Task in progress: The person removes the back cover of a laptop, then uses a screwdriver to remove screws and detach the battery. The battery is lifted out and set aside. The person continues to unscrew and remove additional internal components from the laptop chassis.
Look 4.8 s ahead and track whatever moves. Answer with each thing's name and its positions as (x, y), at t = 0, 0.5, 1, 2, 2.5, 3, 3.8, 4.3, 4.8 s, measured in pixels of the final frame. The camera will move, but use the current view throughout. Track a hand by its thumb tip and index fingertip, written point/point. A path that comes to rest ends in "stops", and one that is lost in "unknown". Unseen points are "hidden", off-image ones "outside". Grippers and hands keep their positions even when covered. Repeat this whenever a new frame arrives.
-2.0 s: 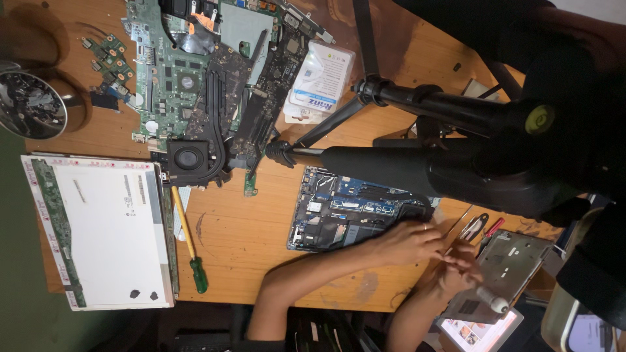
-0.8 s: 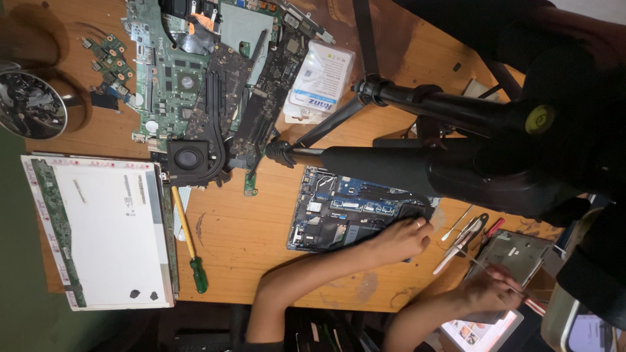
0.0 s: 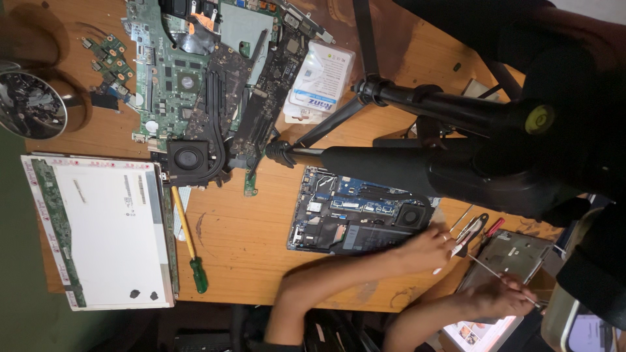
precision screwdriver with white-capped handle: (511, 284) (455, 285) (425, 271) (421, 267) (409, 272) (417, 270) (417, 271) (415, 273) (413, 278)
left hand: (420, 248)/(432, 242) (375, 210)/(380, 206) (365, 221)/(365, 216) (371, 228)/(383, 232) (373, 228)/(378, 232) (382, 234)/(383, 231) (387, 238)/(384, 236) (389, 244)/(383, 236) (385, 243)/(384, 241)
right hand: (497, 292)/(488, 278) (431, 270)/(425, 258) (395, 252)/(395, 247) (398, 264)/(412, 255) (403, 258)/(399, 255) (395, 255)/(395, 251) (396, 257)/(400, 250) (398, 251)/(400, 249) (408, 252)/(406, 237)

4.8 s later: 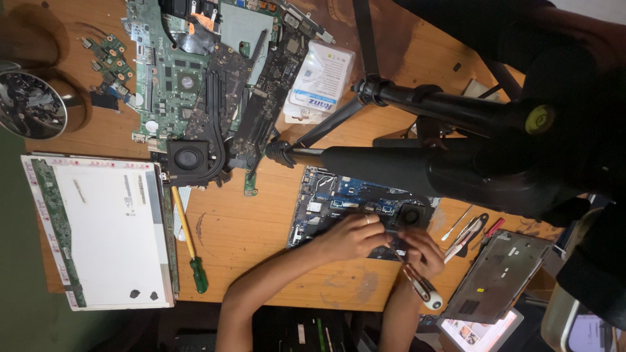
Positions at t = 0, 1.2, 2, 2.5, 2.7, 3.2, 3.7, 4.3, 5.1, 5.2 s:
precision screwdriver with white-capped handle: (414, 278) (393, 266) (479, 229) (461, 210) (452, 210) stops
left hand: (386, 243)/(385, 241) (374, 243)/(381, 246) (347, 254)/(357, 246) (325, 252)/(329, 246) (324, 246)/(331, 243) (338, 260)/(332, 248) (335, 265)/(338, 241) (335, 249)/(330, 251) (344, 250)/(344, 227) (343, 251)/(345, 227)
right hand: (408, 252)/(406, 237) (436, 239)/(437, 238) (460, 240)/(450, 247) (458, 219)/(464, 217) (444, 235)/(449, 236) (377, 264)/(394, 232) (414, 249)/(419, 236) (425, 253)/(432, 239) (417, 249)/(430, 231) (418, 247)/(431, 231)

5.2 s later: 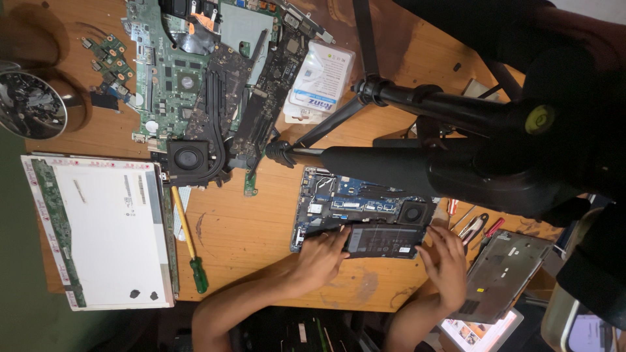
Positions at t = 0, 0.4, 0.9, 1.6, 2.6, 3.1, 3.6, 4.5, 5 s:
black laptop battery: (383, 241) (385, 247) (387, 249) (383, 249) (380, 215) (384, 224) stops
left hand: (343, 251)/(345, 226) (342, 256)/(349, 238) (347, 256)/(357, 240) (348, 246)/(355, 220) (339, 232)/(341, 202) (343, 241)/(345, 202) stops
right hand: (418, 247)/(431, 230) (423, 250)/(431, 234) (425, 245)/(428, 237) (424, 241)/(425, 223) (412, 242)/(415, 228) (402, 251)/(405, 239) (402, 248)/(405, 241) (399, 243)/(403, 237) (399, 243)/(403, 237)

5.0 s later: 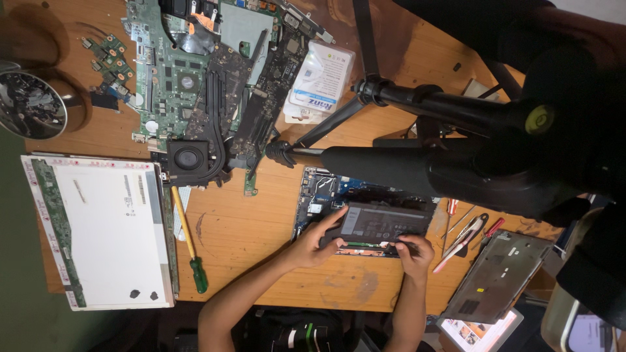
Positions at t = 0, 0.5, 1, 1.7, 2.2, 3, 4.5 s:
left hand: (341, 243)/(346, 207) (342, 243)/(347, 209) (342, 242)/(347, 206) (343, 244)/(347, 204) (343, 244)/(347, 204) (343, 244)/(347, 207) (340, 239)/(345, 227)
right hand: (398, 243)/(403, 238) (399, 244)/(405, 237) (400, 243)/(419, 226) (402, 267)/(428, 226) (401, 271)/(423, 221) (414, 247)/(431, 216) (408, 243)/(414, 234)

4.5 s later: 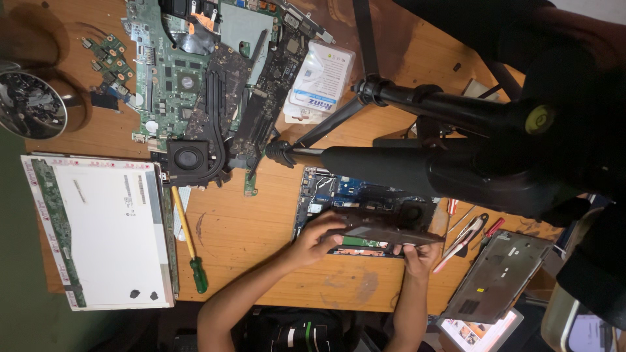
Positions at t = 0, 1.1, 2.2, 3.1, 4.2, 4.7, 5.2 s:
black laptop battery: (385, 235) (381, 242) (379, 237) (380, 246) (385, 235) stops
right hand: (408, 243)/(414, 234) (402, 252)/(407, 242) (410, 248)/(420, 241) (404, 243)/(425, 254) (420, 247)/(445, 221) (414, 250)/(437, 220) (414, 247)/(436, 220)

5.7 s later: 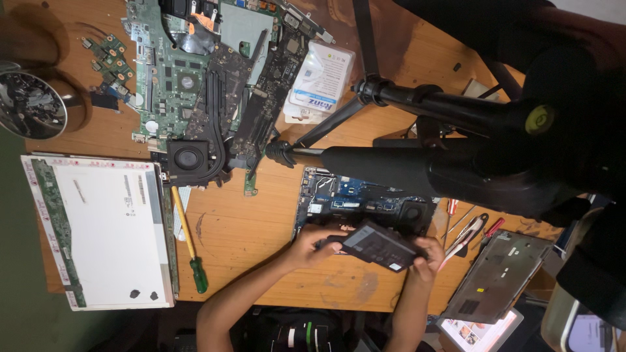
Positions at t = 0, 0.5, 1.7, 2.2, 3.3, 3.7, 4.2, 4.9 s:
black laptop battery: (379, 246) (481, 279) (479, 286) stops
open laptop chassis with blue motherboard: (364, 212) (364, 212) (364, 212) (363, 215) (357, 224) stops
left hand: (339, 245)/(348, 235) (345, 257)/(355, 237) (338, 235)/(341, 223) (332, 222)/(322, 184) (309, 210)/(303, 199) (338, 235)/(334, 223) (336, 238)/(334, 230) (336, 232)/(337, 226)
right hand: (416, 257)/(417, 239) (486, 304)/(498, 293) (439, 265)/(441, 261) (425, 232)/(429, 226) stops

